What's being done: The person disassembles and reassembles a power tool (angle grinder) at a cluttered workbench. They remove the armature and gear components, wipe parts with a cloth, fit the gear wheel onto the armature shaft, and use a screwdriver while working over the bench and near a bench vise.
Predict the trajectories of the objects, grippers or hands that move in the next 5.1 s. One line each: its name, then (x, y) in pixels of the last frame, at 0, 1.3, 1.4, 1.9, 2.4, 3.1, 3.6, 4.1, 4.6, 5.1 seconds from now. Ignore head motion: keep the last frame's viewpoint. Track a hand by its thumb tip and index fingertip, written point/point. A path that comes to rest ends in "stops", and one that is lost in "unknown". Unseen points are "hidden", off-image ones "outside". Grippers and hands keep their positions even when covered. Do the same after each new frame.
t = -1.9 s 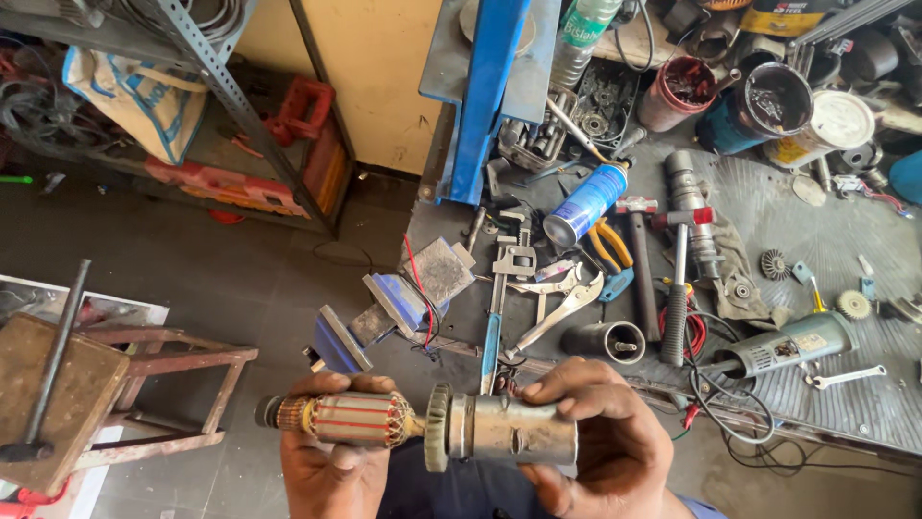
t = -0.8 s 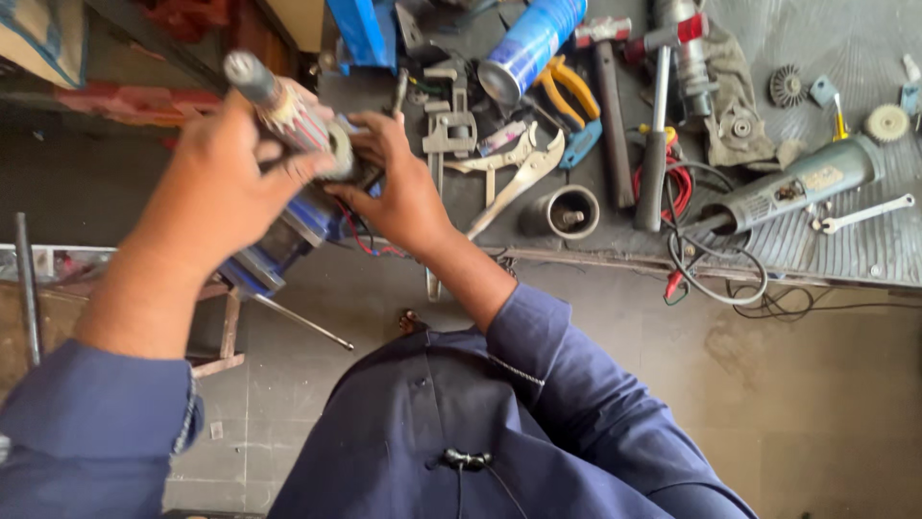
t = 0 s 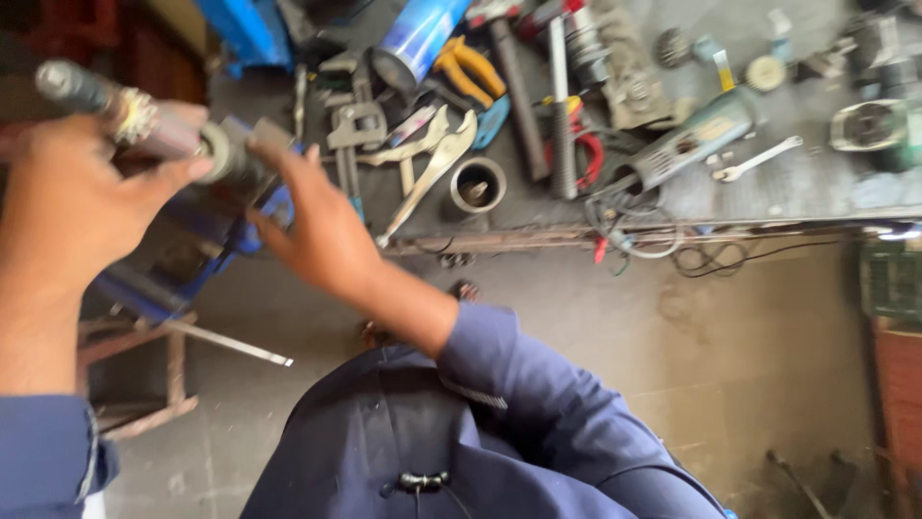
motor armature with fan wheel: (161, 133) (96, 203) (85, 212) (86, 213) outside (301, 329) (359, 379) (322, 373) (471, 369) (787, 379)
short steel tube: (248, 170) (225, 161) stops
red-headed mallet with black grip: (560, 84) outside outside outside outside (546, 45) (549, 54) stops
left hand: (202, 159)/(189, 117) (167, 211)/(99, 140) (157, 220)/(84, 143) (148, 230)/(74, 139) (59, 206)/outside (302, 400)/(326, 283) (381, 430)/(385, 341) (326, 420)/(352, 346) (472, 403)/(497, 370) (771, 413)/(764, 355)
right hand: (242, 217)/(245, 138) (257, 150)/(248, 98) (235, 138)/(189, 78) (195, 106)/(244, 77) (286, 95)/outside (566, 68)/(568, 10) (434, 424)/(434, 310) (384, 434)/(396, 331) (499, 440)/(559, 367) (816, 412)/(834, 345)

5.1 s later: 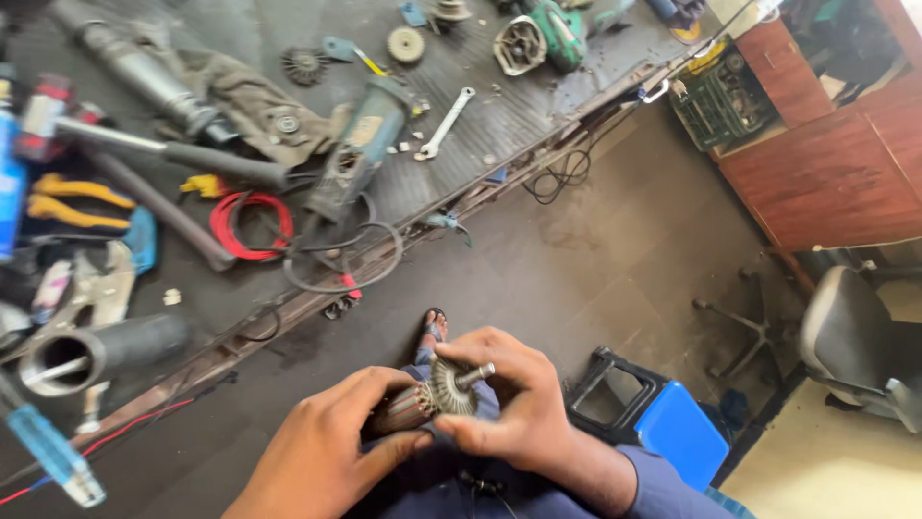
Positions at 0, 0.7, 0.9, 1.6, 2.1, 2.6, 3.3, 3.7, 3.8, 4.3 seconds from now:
motor armature with fan wheel: (415, 404) (272, 387) (220, 391) (418, 194) (514, 100) (500, 44) (496, 35) (495, 43) (495, 44) (510, 25)
left hand: (417, 444)/(402, 383) (223, 425)/(292, 395) (168, 406)/(239, 396) (397, 243)/(409, 234) (545, 40)/outside (536, 16)/outside (526, 9)/outside (513, 13)/(482, 9) (513, 15)/(483, 12) (527, 5)/outside
right hand: (441, 427)/(441, 345) (300, 406)/(268, 333) (208, 439)/(188, 347) (455, 181)/(428, 191) (500, 128)/(485, 93) (488, 101)/(485, 89) (497, 85)/(482, 86) (497, 89)/(486, 86) (497, 89)/(489, 86) (516, 68)/(504, 69)

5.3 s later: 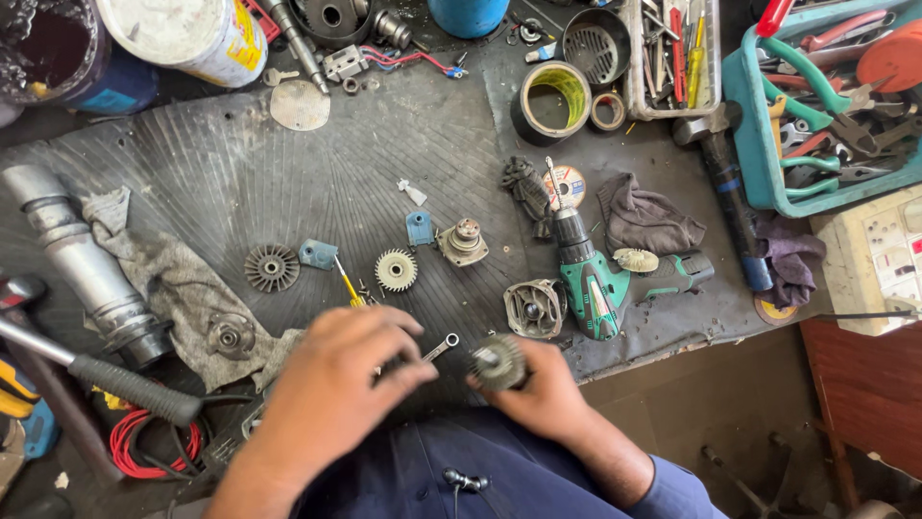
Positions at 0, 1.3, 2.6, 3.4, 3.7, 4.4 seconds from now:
motor armature with fan wheel: (503, 368) (512, 402) (449, 497) (457, 492) (456, 481) (508, 430)
round metal bearing plate: (229, 336) (228, 334) (388, 505) (393, 485) (403, 472) (493, 402)
left hand: (429, 378)/(404, 349) (216, 383)/(187, 342) outside/(392, 506) outside/(384, 476) (388, 510)/(391, 481) (412, 373)/(422, 338)
right hand: (480, 386)/(488, 364) (479, 427)/(491, 416) (451, 502)/(448, 475) (461, 517)/(457, 484) (455, 507)/(455, 474) (472, 449)/(478, 429)

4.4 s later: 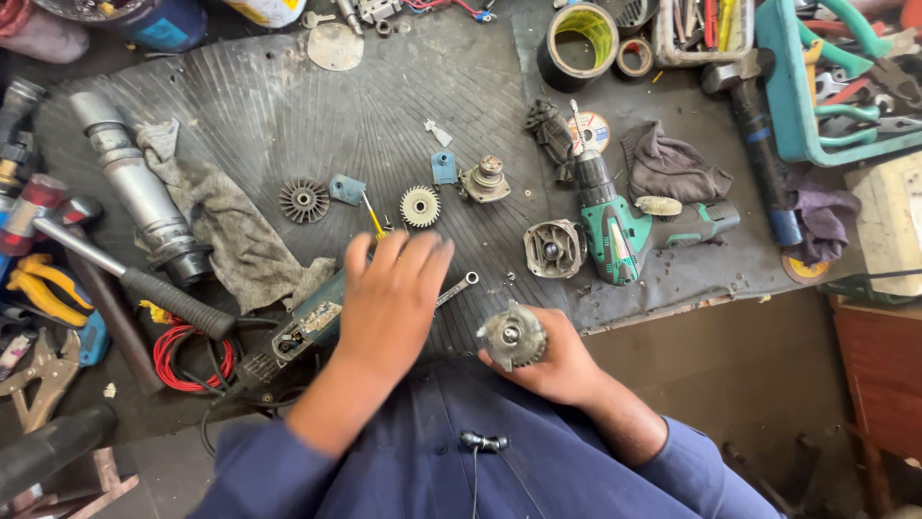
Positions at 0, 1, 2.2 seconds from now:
motor armature with fan wheel: (524, 346) (497, 424) (486, 376)
round metal bearing plate: (510, 336) (492, 412) (465, 377)
left hand: (434, 280)/(445, 246) (463, 297)/(460, 280) (452, 424)/(450, 393)
right hand: (488, 362)/(495, 344) (449, 428)/(463, 410) (477, 385)/(481, 360)

